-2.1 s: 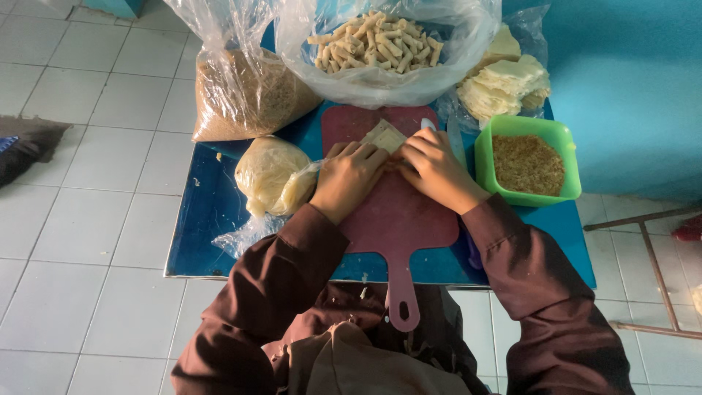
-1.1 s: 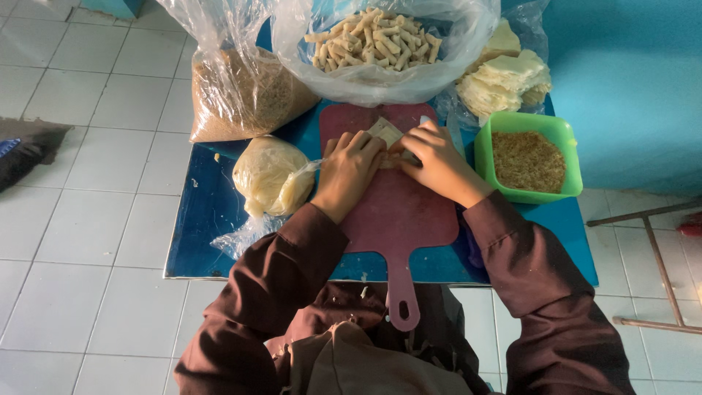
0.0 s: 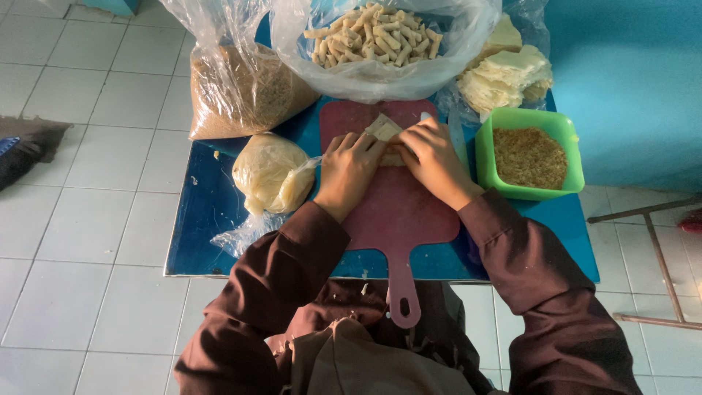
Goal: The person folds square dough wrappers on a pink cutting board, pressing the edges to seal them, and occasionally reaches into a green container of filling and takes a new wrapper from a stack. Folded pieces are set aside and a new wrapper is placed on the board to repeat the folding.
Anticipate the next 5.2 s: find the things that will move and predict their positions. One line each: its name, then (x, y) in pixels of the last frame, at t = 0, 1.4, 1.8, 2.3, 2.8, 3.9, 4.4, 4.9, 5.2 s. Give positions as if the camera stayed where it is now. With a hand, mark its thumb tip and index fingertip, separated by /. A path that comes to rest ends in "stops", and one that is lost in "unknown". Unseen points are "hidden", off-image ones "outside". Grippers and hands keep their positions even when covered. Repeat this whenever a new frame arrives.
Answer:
square dough wrapper: (386, 138) (385, 147) (387, 157) (387, 161) (382, 161) (390, 158) (390, 157) (392, 155) (382, 154)
left hand: (377, 154)/(383, 145) (375, 162)/(377, 151) (381, 168)/(379, 159) (377, 166)/(372, 152) (375, 174)/(366, 145) (372, 170)/(362, 168) (374, 171)/(365, 159) (373, 165)/(368, 155) (374, 168)/(369, 153)
right hand: (396, 149)/(394, 140) (394, 162)/(394, 154) (396, 167)/(397, 161) (399, 173)/(395, 162) (397, 168)/(388, 153) (518, 164)/(511, 157) (495, 183)/(499, 173) (459, 152)/(460, 147) (390, 170)/(389, 159)

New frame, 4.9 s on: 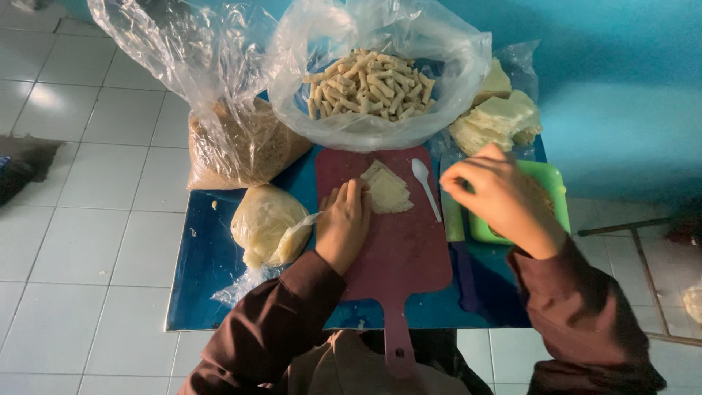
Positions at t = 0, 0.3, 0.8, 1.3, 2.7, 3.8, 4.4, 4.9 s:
left hand: (368, 198)/(363, 189) (368, 201)/(364, 186) (373, 199)/(365, 184) (376, 199)/(369, 185) (388, 208)/(383, 197) (382, 215)/(378, 206) (379, 202)/(373, 194) (377, 204)/(378, 193)
right hand: (451, 189)/(453, 184) (385, 201)/(383, 191) (392, 198)/(385, 190) (396, 203)/(400, 196) (398, 197)/(403, 185) (396, 211)/(389, 203) (389, 200)/(388, 198) (391, 207)/(387, 198)

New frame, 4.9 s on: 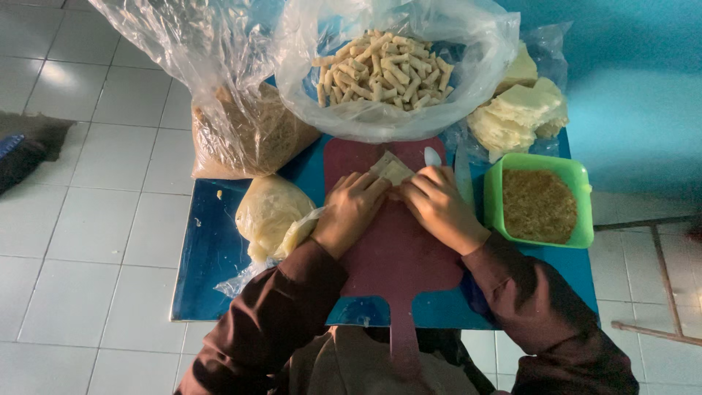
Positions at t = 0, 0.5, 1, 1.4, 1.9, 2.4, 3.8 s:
right hand: (401, 198)/(397, 189) (397, 195)/(398, 185) (402, 187)/(401, 179) (399, 192)/(402, 183) (401, 191)/(401, 182) (403, 189)/(399, 177) (406, 173)/(397, 163)

